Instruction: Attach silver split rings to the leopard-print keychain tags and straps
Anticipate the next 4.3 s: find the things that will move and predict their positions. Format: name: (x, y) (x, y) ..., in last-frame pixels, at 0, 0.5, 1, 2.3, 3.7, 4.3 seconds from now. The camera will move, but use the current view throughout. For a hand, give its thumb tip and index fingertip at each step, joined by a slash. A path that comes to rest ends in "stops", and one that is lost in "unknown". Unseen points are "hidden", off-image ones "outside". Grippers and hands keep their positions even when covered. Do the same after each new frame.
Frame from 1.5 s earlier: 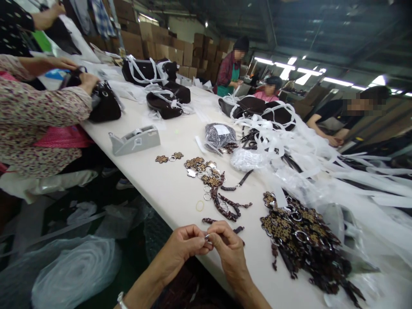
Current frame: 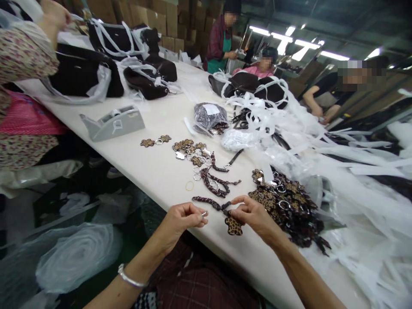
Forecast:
silver split ring: (205, 214) (221, 221) (217, 225) (186, 217) (201, 228) (284, 194)
leopard-print keychain tag: (234, 226) (244, 249) (224, 248) (187, 214) (205, 226) (283, 205)
dark braided strap: (213, 203) (213, 203) (213, 203) (197, 199) (211, 247) (288, 219)
left hand: (204, 216)/(199, 220) (221, 226)/(219, 228) (213, 229)/(216, 233) (184, 223)/(183, 226) (197, 231)/(196, 237) (198, 217)/(201, 220)
right hand: (231, 209)/(231, 204) (238, 230)/(240, 229) (221, 231)/(225, 235) (197, 198)/(196, 199) (200, 230)/(196, 214) (285, 196)/(281, 196)

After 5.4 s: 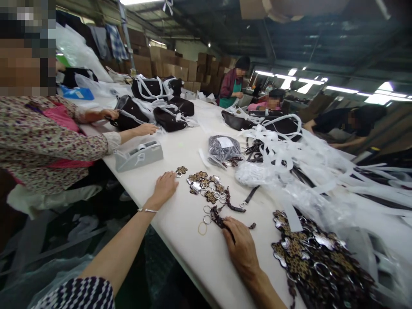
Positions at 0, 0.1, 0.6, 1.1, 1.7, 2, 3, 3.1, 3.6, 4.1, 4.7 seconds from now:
leopard-print keychain tag: hidden hidden (214, 199) (212, 216) (229, 256) (229, 260) (227, 275) (225, 275) (229, 289) (232, 297) (235, 305)
silver split ring: hidden hidden hidden hidden (201, 223) (201, 228) (205, 226) (211, 236) (222, 269) (223, 278) (223, 288)
left hand: (175, 182)/(176, 175) (179, 185)/(180, 178) (212, 201)/(215, 198) (210, 215)/(207, 215) (222, 255)/(219, 249) (202, 229)/(204, 227) (204, 229)/(203, 234) (208, 236)/(204, 242) (220, 257)/(217, 261) (225, 273)/(220, 272) (222, 284)/(217, 283)
right hand: (227, 230)/(223, 222) (228, 229)/(224, 225) (229, 229)/(228, 226) (235, 231)/(233, 227) (222, 256)/(223, 243) (222, 255)/(226, 252) (221, 257)/(225, 255) (221, 257)/(224, 255) (226, 268)/(227, 267) (226, 273)/(222, 271) (226, 281)/(225, 279)

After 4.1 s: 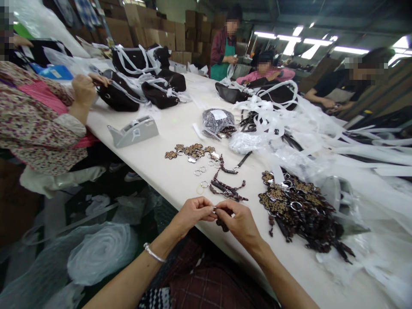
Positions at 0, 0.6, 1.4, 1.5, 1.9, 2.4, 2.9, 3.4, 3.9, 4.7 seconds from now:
leopard-print keychain tag: (223, 223) (224, 227) (227, 236) (226, 235) (218, 230) (214, 228) (198, 214) (194, 214) (201, 211) (202, 205)
silver split ring: (214, 209) (214, 214) (212, 215) (212, 216) (202, 215) (195, 216) (194, 211) (190, 207) (200, 208) (203, 205)
dark braided strap: (227, 187) (227, 187) (227, 187) (227, 187) (227, 187) (227, 187) (227, 187) (227, 187) (234, 196) (235, 204)
left hand: (217, 208)/(214, 210) (214, 215)/(210, 215) (212, 219)/(215, 222) (213, 221)/(214, 223) (205, 221)/(207, 223) (198, 221)/(201, 225) (198, 217)/(198, 220) (193, 212)/(192, 216) (201, 214)/(200, 217) (202, 210)/(204, 214)
right hand: (218, 210)/(215, 210) (217, 214)/(218, 214) (221, 222)/(222, 219) (220, 222)/(222, 220) (211, 220)/(214, 221) (208, 219)/(210, 221) (218, 197)/(218, 199) (227, 180)/(225, 182) (244, 200)/(240, 198) (232, 190)/(228, 186)

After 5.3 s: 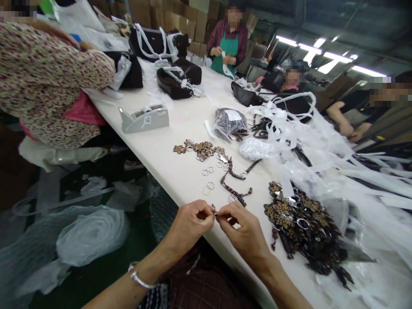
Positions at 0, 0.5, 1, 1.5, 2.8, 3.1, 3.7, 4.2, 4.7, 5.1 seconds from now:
leopard-print keychain tag: (213, 212) (205, 240) hidden hidden hidden hidden hidden hidden hidden hidden
dark braided strap: (233, 223) (224, 249) hidden hidden hidden hidden hidden hidden hidden hidden
silver split ring: (232, 200) (232, 200) (232, 200) (232, 200) (233, 210) (231, 228) (217, 216) (205, 203) (199, 199) (206, 203)
leopard-print keychain tag: hidden hidden hidden hidden hidden hidden hidden (207, 151) (206, 164) (221, 179)
left hand: (211, 217)/(214, 222) (218, 219)/(219, 225) (207, 198)/(209, 200) (204, 193)/(208, 196) (228, 210)/(233, 205) (227, 230)/(234, 232) (216, 219)/(215, 222) (205, 203)/(203, 208) (200, 198)/(199, 204) (207, 203)/(206, 207)
right hand: (222, 216)/(218, 219) (217, 229)/(210, 226) unknown

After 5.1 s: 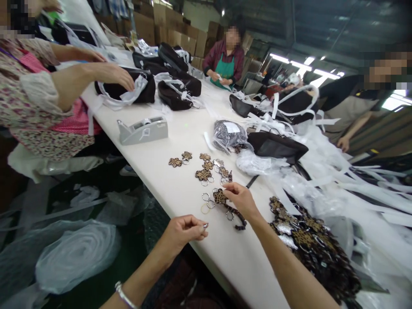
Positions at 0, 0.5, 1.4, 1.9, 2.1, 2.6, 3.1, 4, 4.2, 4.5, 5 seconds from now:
silver split ring: (205, 225) (219, 237) (227, 250) (223, 251) (224, 251) (232, 257) (229, 252) (228, 251) (228, 254) (229, 259) (221, 252)
leopard-print keychain tag: (220, 197) (247, 253) (246, 261) (259, 256) (266, 262) (265, 296) (242, 285) (234, 284) (234, 288) (238, 289) (224, 264)
left hand: (206, 226)/(204, 230) (221, 241)/(218, 243) (231, 259)/(227, 260) (224, 260)/(222, 262) (223, 259)/(223, 264) (231, 264)/(232, 269) (227, 257)/(229, 259) (222, 257)/(228, 262) (222, 258)/(228, 263) (223, 265)/(228, 271) (219, 255)/(222, 260)
right hand: (224, 190)/(222, 187) (249, 242)/(240, 229) (241, 264)/(244, 253) (259, 255)/(250, 245) (259, 254)/(257, 250) (252, 278)/(253, 281) (232, 262)/(234, 267) (233, 260)/(233, 267) (233, 261)/(234, 266) (237, 269)/(234, 274) (240, 215)/(236, 216)

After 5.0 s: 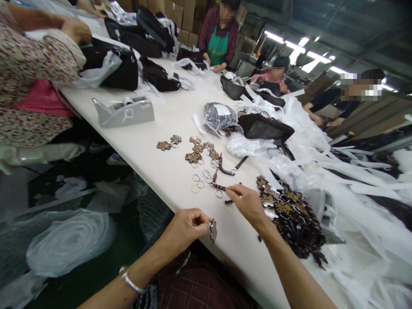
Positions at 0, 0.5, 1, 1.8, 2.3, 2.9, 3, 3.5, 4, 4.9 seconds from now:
silver split ring: (210, 223) (203, 209) (209, 212) (227, 231) (303, 202) hidden hidden hidden hidden hidden
leopard-print keychain tag: (212, 232) (206, 215) (209, 217) (230, 242) (299, 206) hidden hidden hidden hidden hidden
dark braided strap: (222, 189) (219, 180) (225, 222) (234, 254) (303, 222) hidden hidden hidden hidden hidden
dark braided strap: (223, 169) (223, 169) (223, 169) (223, 169) (223, 169) (222, 168) (220, 166) (215, 172) (218, 176) (240, 199)
leopard-print keychain tag: (193, 157) (193, 157) (193, 157) (193, 157) (193, 157) (193, 157) (196, 158) (192, 171) (184, 171) (184, 173)
left hand: (208, 225)/(211, 229) (202, 214)/(203, 216) (208, 214)/(212, 215) (226, 227)/(230, 232) (178, 176)/(183, 175) (195, 152)/(196, 142) (199, 149)/(200, 140) (201, 164)/(208, 161) (182, 172)/(186, 164) (220, 195)/(219, 197)
right hand: (229, 191)/(225, 192) (220, 180)/(217, 180) (215, 218)/(210, 217) (223, 237)/(218, 231) (300, 213)/(299, 205) (228, 166)/(231, 162) (224, 166)/(226, 162) (220, 171)/(217, 169) (215, 169)/(214, 169) (241, 193)/(240, 190)

